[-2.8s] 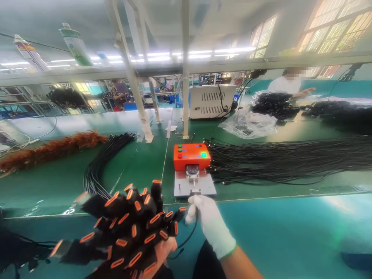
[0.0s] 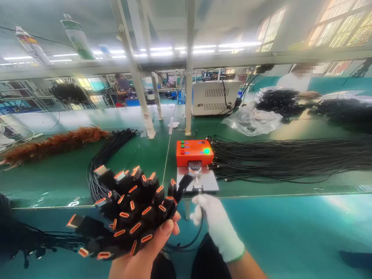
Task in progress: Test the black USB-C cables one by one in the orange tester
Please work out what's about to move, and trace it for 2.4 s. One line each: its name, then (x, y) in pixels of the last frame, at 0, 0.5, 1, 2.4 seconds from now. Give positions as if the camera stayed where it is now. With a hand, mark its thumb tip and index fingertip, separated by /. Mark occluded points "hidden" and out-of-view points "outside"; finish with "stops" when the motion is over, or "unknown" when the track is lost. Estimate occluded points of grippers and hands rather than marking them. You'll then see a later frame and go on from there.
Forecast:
bundle of black USB-C cables: (129, 215) (143, 209) (154, 204) (138, 215)
right hand: (199, 195)/(195, 203) (198, 191)/(193, 197) (205, 210)/(206, 213) (197, 190)/(193, 199)

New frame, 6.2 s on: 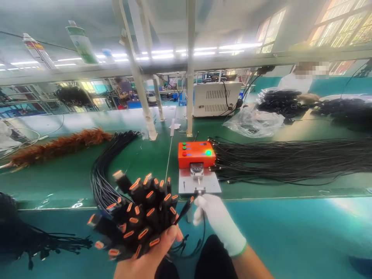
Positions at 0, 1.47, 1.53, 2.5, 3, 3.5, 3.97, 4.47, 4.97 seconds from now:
bundle of black USB-C cables: (138, 219) (141, 220) (143, 216) (151, 213) (146, 216) (160, 204) (164, 206) (143, 215) (148, 210)
black USB-C cable: hidden hidden hidden hidden hidden hidden (200, 219) (202, 228) (201, 225)
left hand: (178, 223)/(176, 225) (185, 218)/(178, 225) (183, 220)/(178, 221) (182, 217)/(178, 222) (184, 211)/(181, 224) (181, 218)/(177, 195) (187, 215)/(184, 203) (179, 218)/(179, 224) (179, 217)/(177, 212)
right hand: (200, 199)/(197, 208) (198, 192)/(199, 203) (198, 192)/(199, 204) (199, 200)/(200, 211) (198, 195)/(197, 202) unknown

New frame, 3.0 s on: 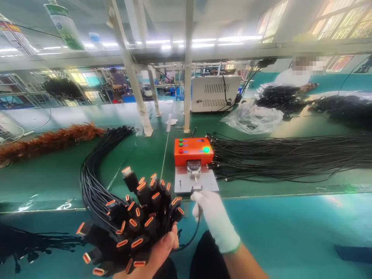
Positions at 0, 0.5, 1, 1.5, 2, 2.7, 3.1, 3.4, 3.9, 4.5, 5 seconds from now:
bundle of black USB-C cables: (135, 225) (152, 209) (157, 210) (130, 224) (137, 217) (125, 227) (130, 227) (133, 224) (161, 213) (152, 217) (144, 218)
black USB-C cable: hidden hidden hidden hidden hidden (200, 226) (194, 222) (194, 219) hidden hidden hidden
left hand: (178, 217)/(175, 230) (175, 225)/(172, 197) (182, 221)/(179, 206) (172, 226)/(173, 232) (172, 225)/(171, 217) (166, 224)/(172, 229) (170, 224)/(174, 227) (173, 225)/(173, 222) (182, 229)/(182, 239) (180, 225)/(173, 210) (176, 225)/(168, 210)

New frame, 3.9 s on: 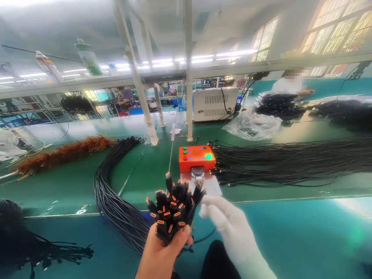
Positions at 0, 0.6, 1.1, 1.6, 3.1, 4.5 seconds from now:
bundle of black USB-C cables: (170, 211) (163, 213) (157, 214) (153, 212) (151, 223) (157, 230)
left hand: (188, 224)/(189, 234) (187, 219)/(180, 209) (183, 219)/(176, 208) (181, 217)/(181, 214) (182, 220)/(181, 220) (188, 224)/(183, 235)
right hand: (208, 205)/(202, 209) (208, 201)/(206, 207) (203, 201)/(199, 206) (202, 199)/(198, 205) (200, 196)/(198, 205) (201, 196)/(197, 203)

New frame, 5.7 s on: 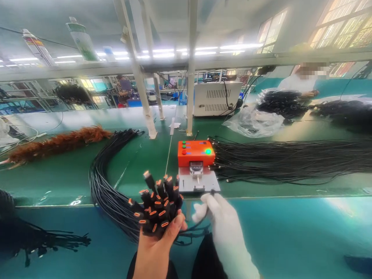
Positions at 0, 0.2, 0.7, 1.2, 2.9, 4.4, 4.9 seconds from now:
bundle of black USB-C cables: (158, 208) (159, 208) (153, 216) (168, 204) (164, 202) (155, 211) (158, 207)
left hand: (183, 213)/(179, 203) (182, 215)/(178, 202) (182, 218)/(180, 216) (182, 217)/(182, 220) (181, 210)/(186, 208) (176, 217)/(178, 212) (179, 215)/(178, 208)
right hand: (204, 196)/(199, 204) (200, 196)/(198, 202) (198, 193)/(195, 198) (207, 203)/(215, 217) (205, 200)/(208, 212) (200, 193)/(195, 198) (200, 192)/(194, 195)

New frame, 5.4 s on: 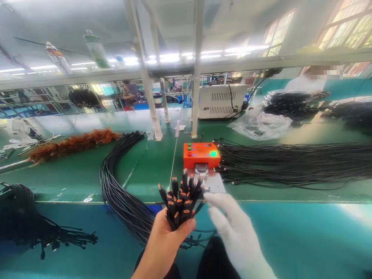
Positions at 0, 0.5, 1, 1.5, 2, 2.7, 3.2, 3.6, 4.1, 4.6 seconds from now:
bundle of black USB-C cables: (179, 205) (171, 202) (172, 204) (171, 200) (189, 207) (174, 204) (174, 204) (179, 202) (169, 207) (165, 209)
black USB-C cable: hidden hidden hidden hidden (212, 197) (209, 225) (208, 221) (214, 228) hidden hidden
left hand: (196, 218)/(192, 206) (188, 209)/(189, 207) (191, 209)/(191, 207) (188, 210)/(191, 212) (199, 220)/(199, 209) (190, 213)/(192, 216) (187, 213)/(190, 215) (191, 214)/(190, 215) (188, 215)/(188, 212) (184, 217)/(183, 209)
right hand: (210, 207)/(205, 200) (205, 195)/(204, 203) (204, 192)/(202, 198) (205, 204)/(206, 214) (210, 199)/(204, 192) (203, 196)/(205, 202) (202, 194)/(205, 199) (213, 207)/(217, 214) (214, 194)/(207, 198) (207, 195)/(200, 197)

